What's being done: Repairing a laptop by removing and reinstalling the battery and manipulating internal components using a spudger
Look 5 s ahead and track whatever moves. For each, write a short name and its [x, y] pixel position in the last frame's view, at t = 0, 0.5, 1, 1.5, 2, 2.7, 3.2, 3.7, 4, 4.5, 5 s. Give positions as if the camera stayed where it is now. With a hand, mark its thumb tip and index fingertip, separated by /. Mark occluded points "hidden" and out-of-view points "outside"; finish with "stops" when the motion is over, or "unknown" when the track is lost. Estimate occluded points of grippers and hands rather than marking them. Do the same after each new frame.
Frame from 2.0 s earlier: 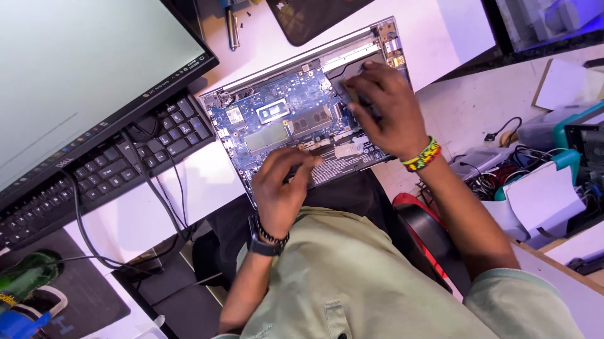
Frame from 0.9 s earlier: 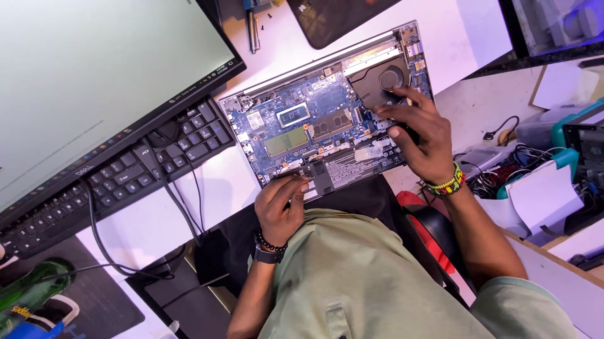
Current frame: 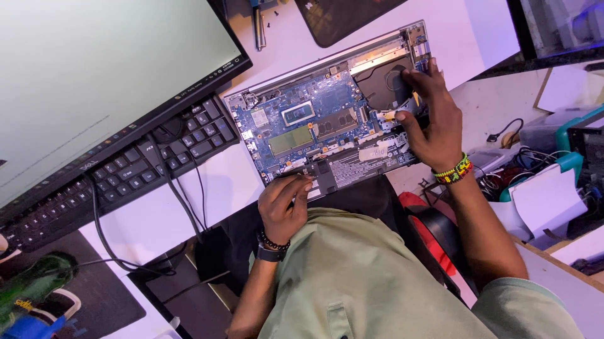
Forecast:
right hand: [399, 111]/[410, 72] [431, 98]/[421, 107] [409, 102]/[413, 90] [407, 104]/[408, 94] [390, 110]/[403, 79] [402, 108]/[415, 66] [398, 106]/[414, 72] [383, 115]/[407, 66] [404, 104]/[410, 79] [402, 106]/[414, 67] [407, 110]/[413, 72]

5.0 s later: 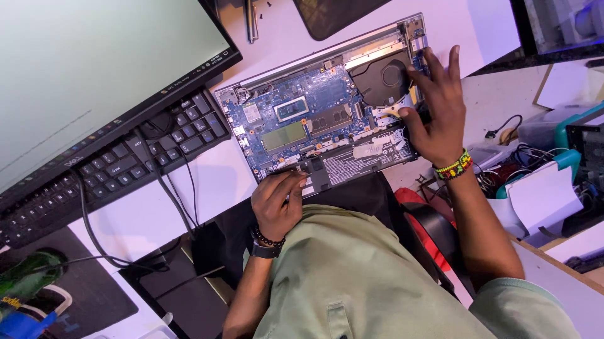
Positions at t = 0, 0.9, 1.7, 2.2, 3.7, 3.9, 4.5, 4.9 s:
left hand: [299, 179]/[304, 176] [302, 179]/[304, 175] [302, 179]/[304, 176] [302, 179]/[305, 175] [303, 179]/[306, 176] [303, 179]/[306, 176] [326, 165]/[320, 145] [360, 172]/[342, 133]
right hand: [403, 107]/[410, 69] [399, 111]/[406, 68] [396, 112]/[403, 65] [409, 110]/[412, 84] [390, 113]/[393, 77] [397, 119]/[393, 82] [389, 116]/[398, 80] [391, 115]/[399, 79]

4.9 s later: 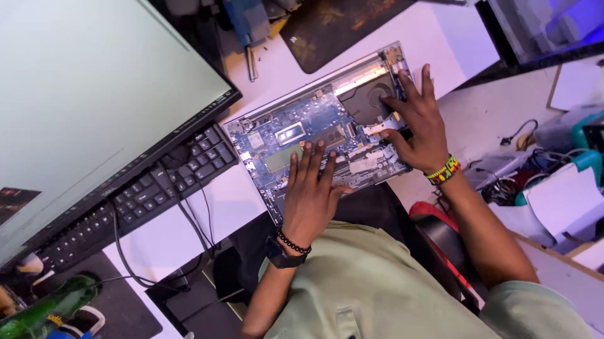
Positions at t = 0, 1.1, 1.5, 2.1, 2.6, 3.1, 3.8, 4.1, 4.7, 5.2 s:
left hand: [353, 186]/[334, 151] [303, 191]/[288, 173] [288, 187]/[287, 174] [302, 197]/[294, 180] [317, 214]/[291, 185] [320, 216]/[295, 196] [322, 209]/[300, 201] [322, 208]/[303, 199] [322, 209]/[305, 189] [311, 216]/[293, 189]
right hand: [377, 132]/[382, 99] [381, 137]/[380, 93] [380, 138]/[382, 89] [392, 129]/[392, 85] [399, 128]/[398, 99] [402, 158]/[414, 141] [415, 153]/[431, 141] [413, 153]/[428, 140] [410, 152]/[427, 140] [408, 151]/[422, 143]

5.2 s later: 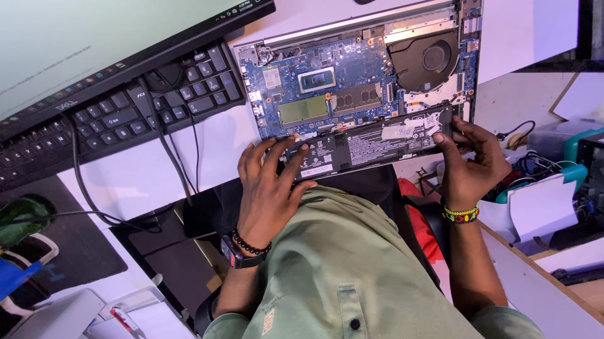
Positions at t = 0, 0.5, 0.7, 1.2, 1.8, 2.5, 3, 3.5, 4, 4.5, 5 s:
black laptop battery: [362, 145] [361, 148] [359, 152] [357, 159] [377, 179] [389, 167] [377, 164] [358, 166] [358, 150] [354, 150] [351, 150]
left hand: [317, 183]/[305, 148] [311, 181]/[301, 151] [307, 180]/[298, 161] [300, 184]/[296, 153] [319, 206]/[314, 173] [361, 204]/[338, 158] [341, 194]/[329, 157] [315, 198]/[265, 162] [310, 179]/[266, 157] [311, 179]/[270, 161] [311, 180]/[272, 159]
right hand: [440, 131]/[461, 125] [441, 133]/[460, 126] [440, 139]/[461, 135] [448, 151]/[468, 145] [466, 151]/[456, 169] [474, 138]/[481, 125] [447, 147]/[469, 125] [441, 151]/[454, 130] [437, 138]/[453, 122] [422, 133]/[440, 115] [411, 134]/[432, 113]

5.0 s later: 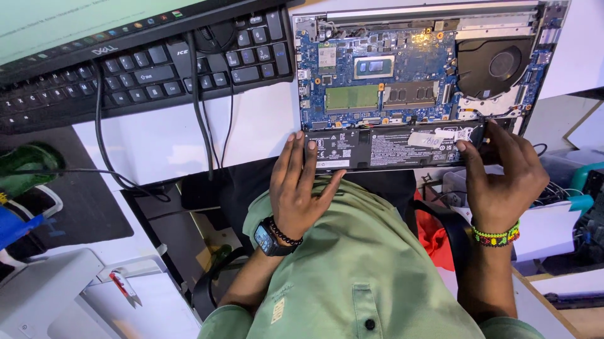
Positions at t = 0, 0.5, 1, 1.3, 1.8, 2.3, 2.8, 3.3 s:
black laptop battery: [394, 147] [395, 146] [395, 146] [397, 156] [474, 184] [443, 154] [442, 148] [439, 149]
left hand: [344, 171]/[312, 143] [345, 171]/[315, 142] [342, 171]/[314, 144] [335, 172]/[311, 146] [382, 216]/[377, 198] [355, 175]/[355, 164] [356, 170]/[357, 162] [354, 170]/[358, 167]
right hand: [460, 140]/[489, 121] [459, 139]/[487, 123] [462, 140]/[491, 122] [493, 145]/[480, 139] [599, 152]/[574, 143] [551, 137]/[550, 169] [543, 130]/[545, 163] [540, 130]/[552, 167]

